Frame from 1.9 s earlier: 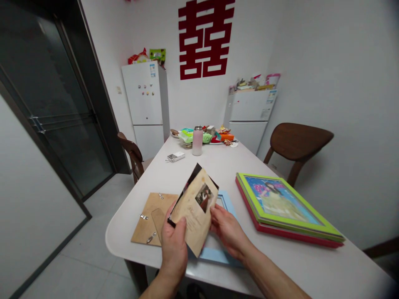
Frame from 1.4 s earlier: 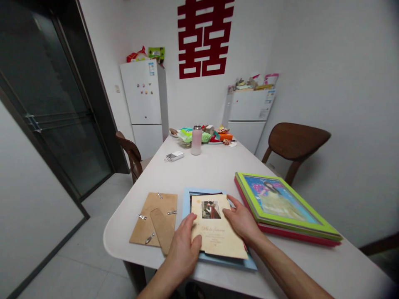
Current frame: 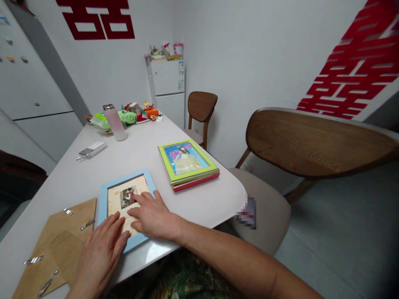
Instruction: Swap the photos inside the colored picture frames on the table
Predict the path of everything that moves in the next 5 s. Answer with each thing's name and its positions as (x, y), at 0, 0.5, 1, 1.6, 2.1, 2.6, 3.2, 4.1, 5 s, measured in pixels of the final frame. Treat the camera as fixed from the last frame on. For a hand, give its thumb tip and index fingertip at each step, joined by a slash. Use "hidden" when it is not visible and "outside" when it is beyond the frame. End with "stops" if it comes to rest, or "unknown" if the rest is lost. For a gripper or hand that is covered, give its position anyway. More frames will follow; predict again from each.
brown backing board with stand: (61, 248) (63, 242) (56, 256) (125, 213) (131, 210) (126, 208) (130, 210) stops
left hand: (127, 234)/(125, 222) (90, 257)/(87, 233) unknown
right hand: (133, 224)/(133, 218) (107, 245)/(115, 228) (43, 298)/(55, 261) (136, 233)/(125, 221) (146, 227)/(135, 216) (141, 222)/(131, 213) (141, 202)/(137, 199) (126, 240)/(121, 242) (105, 222)/(109, 229)

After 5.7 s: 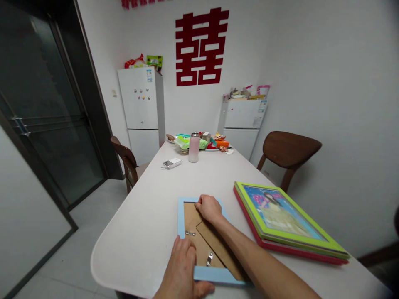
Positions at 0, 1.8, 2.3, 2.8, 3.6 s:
light blue picture frame: (209, 235) (294, 206) (232, 182) (228, 182) (228, 182)
photo with cream paper insert: hidden (296, 205) (233, 181) (228, 181) (228, 181)
stack of green and red picture frames: (281, 218) (293, 224) (226, 194) (222, 190) (222, 190)
left hand: (211, 293)/(202, 262) (272, 219)/(260, 211) (214, 190)/(214, 189) (202, 177)/(192, 171) (230, 151)/(239, 168)
right hand: (199, 204)/(198, 206) (315, 215)/(312, 223) (243, 190)/(241, 191) (242, 180)/(241, 174) (267, 159)/(250, 165)

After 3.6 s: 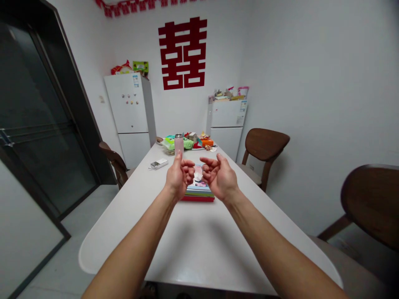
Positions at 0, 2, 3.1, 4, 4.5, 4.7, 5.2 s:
light blue picture frame: (199, 179) (203, 248) (207, 233) (205, 231) (207, 228) (207, 227) (205, 230)
brown backing board with stand: hidden (203, 247) (207, 232) (204, 229) (205, 227) (205, 227) (202, 230)
right hand: (216, 154)/(205, 160) (224, 228)/(215, 221) (218, 219)/(211, 212) (200, 243)/(198, 238) (189, 224)/(189, 224) (190, 223)/(189, 222) (198, 208)/(196, 208)

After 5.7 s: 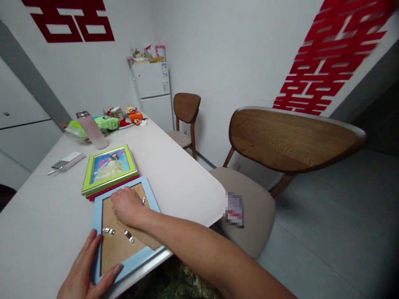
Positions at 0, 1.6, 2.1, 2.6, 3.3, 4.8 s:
light blue picture frame: (127, 227) (133, 226) (139, 223) (136, 227) (145, 223) (114, 241)
brown backing board with stand: (127, 226) (45, 282) (27, 293) stops
photo with cream paper insert: hidden (128, 228) (132, 224) (121, 230) (48, 274) (131, 223)
left hand: (111, 262)/(101, 236) outside/(16, 284) unknown
right hand: (114, 206)/(115, 204) (150, 207)/(150, 194) (149, 203)/(153, 183) (138, 206)/(149, 179) (155, 200)/(156, 186) (141, 203)/(139, 188)

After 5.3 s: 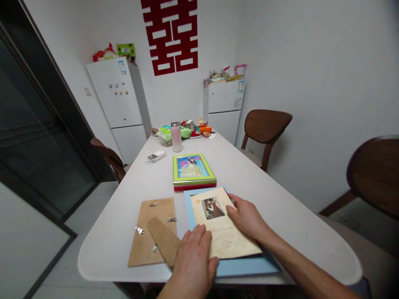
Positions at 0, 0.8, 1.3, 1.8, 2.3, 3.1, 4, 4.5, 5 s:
light blue picture frame: (223, 228) (223, 228) (223, 228) (223, 228) (223, 228) (223, 228) (217, 225) (218, 223) (216, 219)
brown backing board with stand: (155, 229) (155, 229) (155, 229) (155, 230) (158, 226) (213, 222) stops
photo with cream paper insert: (221, 222) (213, 226) (213, 228) (212, 227) (214, 228) hidden hidden hidden hidden
left hand: (215, 259)/(211, 233) (221, 258)/(218, 236) (219, 257)/(218, 241) (155, 270)/(156, 235) (145, 258)/(150, 228) (218, 263)/(208, 233) (223, 277)/(219, 257) stops
right hand: (230, 205)/(222, 196) (226, 218)/(222, 213) (225, 222)/(219, 214) (192, 233)/(190, 218) (182, 249)/(170, 226) (239, 246)/(226, 228) (235, 220)/(229, 220) (237, 212)/(227, 209) (225, 211)/(222, 215)

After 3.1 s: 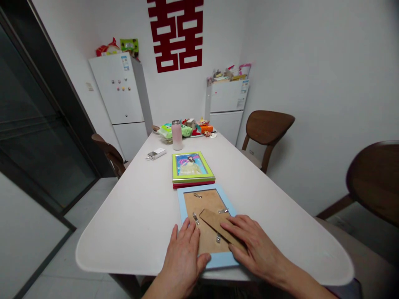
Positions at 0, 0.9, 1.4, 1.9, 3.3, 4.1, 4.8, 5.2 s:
left hand: (212, 258)/(204, 230) (216, 272)/(213, 253) (217, 273)/(214, 255) (217, 272)/(213, 254) (215, 275)/(208, 254) (217, 280)/(207, 259) (207, 274)/(200, 258) (205, 274)/(199, 258)
right hand: (234, 244)/(221, 225) (231, 218)/(225, 217) (233, 211)/(223, 207) (222, 209)/(218, 213) (214, 243)/(208, 241) (223, 270)/(208, 249) (219, 210)/(216, 215) (222, 214)/(221, 218)

